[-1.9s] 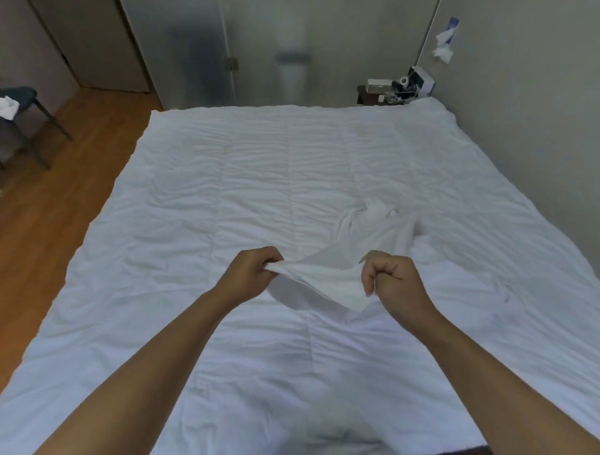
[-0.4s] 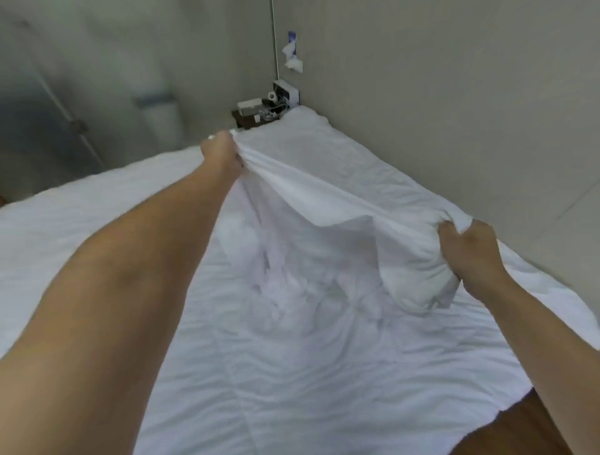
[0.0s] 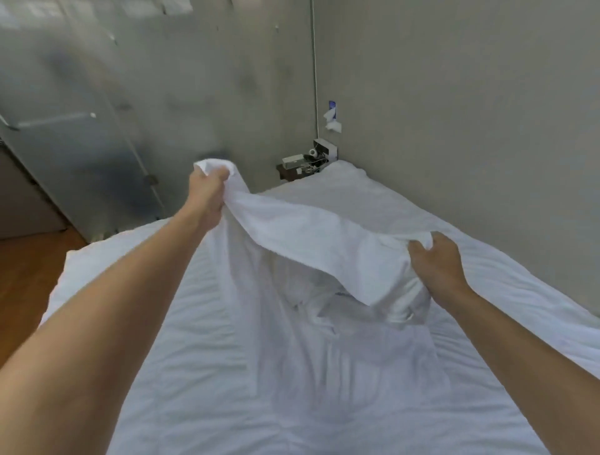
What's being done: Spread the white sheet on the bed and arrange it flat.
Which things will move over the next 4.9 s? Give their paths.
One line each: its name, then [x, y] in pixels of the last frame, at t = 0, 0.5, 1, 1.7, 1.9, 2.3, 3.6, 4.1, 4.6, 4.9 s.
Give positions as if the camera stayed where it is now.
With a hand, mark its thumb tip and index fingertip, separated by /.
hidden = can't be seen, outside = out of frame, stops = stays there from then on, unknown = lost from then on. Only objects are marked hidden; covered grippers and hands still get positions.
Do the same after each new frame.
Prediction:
white bed sheet: [319, 291] [244, 388] [346, 370] [294, 206] [282, 276] [232, 383] outside outside [36, 439] [87, 446]
left hand: [227, 174]/[226, 169] [250, 447]/[270, 431] [325, 403]/[340, 414] [221, 90]/[222, 76] [174, 226]/[170, 221] [140, 425]/[135, 441] outside unknown
right hand: [413, 244]/[417, 248] [280, 414]/[287, 411] [388, 371]/[422, 386] [409, 250]/[411, 233] [375, 309]/[379, 305] [309, 450]/[343, 425] outside outside outside outside

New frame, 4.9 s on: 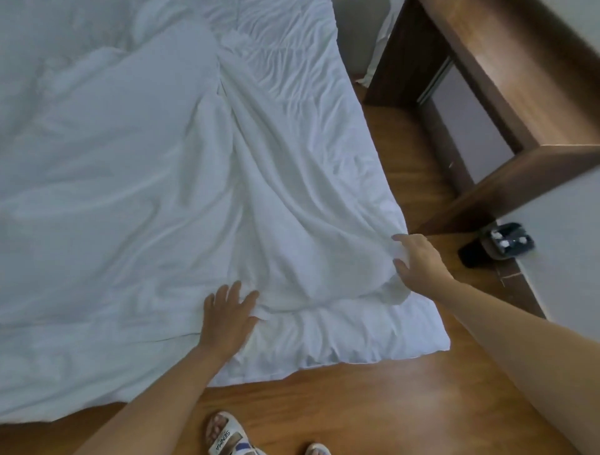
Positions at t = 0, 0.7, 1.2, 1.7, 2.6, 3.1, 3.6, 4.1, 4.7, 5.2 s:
white bed sheet: [192, 192] [237, 194] [267, 231] [226, 252] [150, 211] [8, 204] [88, 188] [76, 206] outside outside
left hand: [253, 322]/[253, 298] [280, 232]/[261, 246] [284, 332]/[291, 322] [342, 448]/[331, 419] outside outside outside outside outside outside
right hand: [395, 260]/[397, 246] [433, 255]/[437, 266] [434, 315]/[448, 342] [433, 337]/[440, 320] unknown

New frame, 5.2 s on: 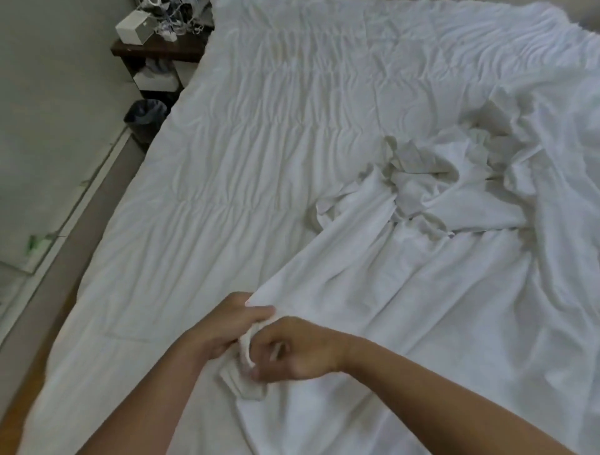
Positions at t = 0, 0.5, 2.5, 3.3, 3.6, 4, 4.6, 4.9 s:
white bed sheet: [450, 272] [315, 298] hidden [266, 288] [224, 270] [328, 234] [290, 159] [284, 138]
left hand: [271, 306]/[275, 311] [124, 249]/[137, 251] unknown
right hand: [258, 361]/[276, 365] [261, 231]/[262, 235] unknown

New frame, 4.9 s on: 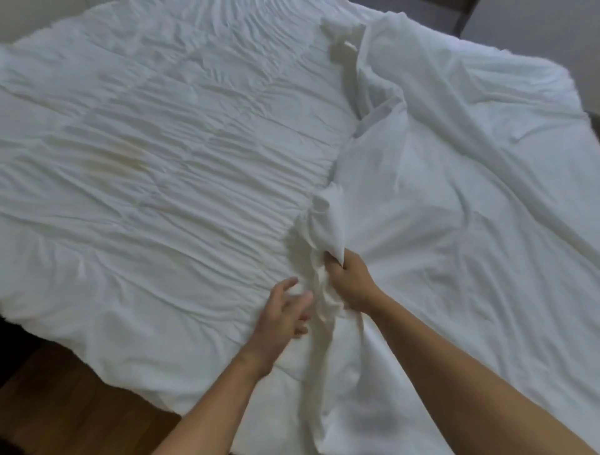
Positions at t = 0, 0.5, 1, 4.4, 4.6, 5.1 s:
white bed sheet: [450, 225] [465, 202] [449, 182] [284, 168] [250, 131] [269, 147]
left hand: [312, 291]/[305, 280] [374, 336]/[385, 338] [351, 183]/[377, 209] [200, 146]/[202, 147] [150, 112]/[140, 109] [191, 130]/[192, 148]
right hand: [329, 256]/[323, 263] [382, 210]/[368, 229] [383, 192]/[375, 204] [211, 184]/[214, 203] [163, 157]/[178, 163] [178, 219]/[178, 228]

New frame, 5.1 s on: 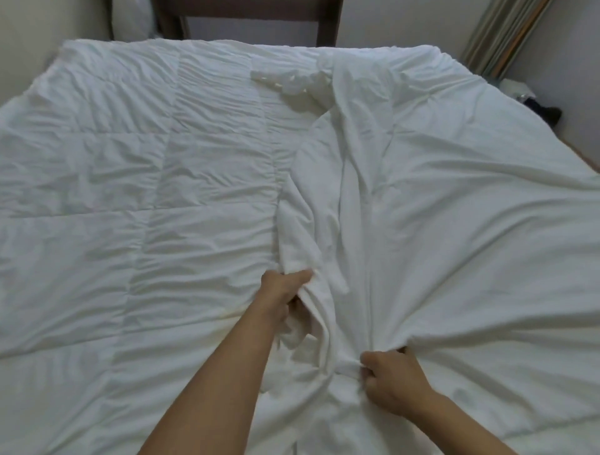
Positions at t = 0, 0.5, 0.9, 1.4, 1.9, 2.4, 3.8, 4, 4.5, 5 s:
white bed sheet: [431, 239] [412, 243] [413, 243] [386, 246] [303, 225] [171, 268] [57, 378] [108, 353] [158, 389] [207, 378]
left hand: [313, 263]/[299, 278] [324, 381]/[339, 346] [261, 289]/[247, 314] outside unknown
right hand: [365, 366]/[376, 375] [367, 318]/[378, 331] [314, 325]/[310, 327] [274, 307]/[267, 317] outside/[108, 380] outside outside outside outside outside

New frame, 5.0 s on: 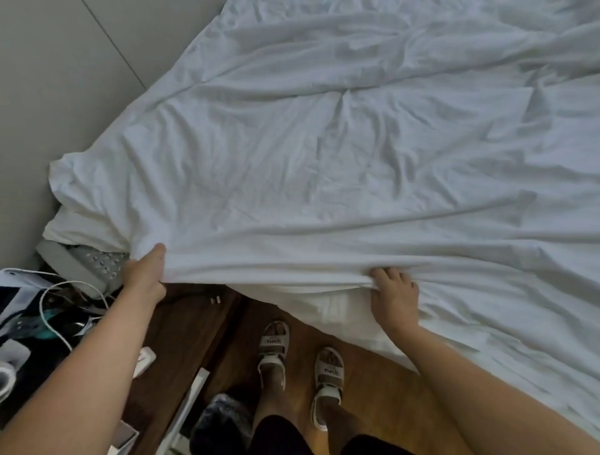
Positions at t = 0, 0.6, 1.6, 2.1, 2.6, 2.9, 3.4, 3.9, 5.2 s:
white bed sheet: [384, 178] [387, 195] [507, 230] [534, 252] [505, 248] [443, 204] [265, 151] [188, 124] [170, 170]
left hand: [166, 243]/[154, 250] [192, 278]/[183, 282] [418, 301]/[418, 310] [431, 335]/[427, 328] [397, 317]/[400, 299] [317, 274]/[313, 262] [72, 200]/[55, 209] [80, 170]/[74, 159] [37, 227]/[25, 239]
right hand: [383, 301]/[377, 283] [423, 347]/[436, 328] [513, 361]/[516, 352] [529, 417]/[534, 422] [488, 382]/[491, 366] [427, 322]/[425, 319] [237, 219]/[226, 218] [147, 129]/[140, 125] [96, 125]/[100, 116]

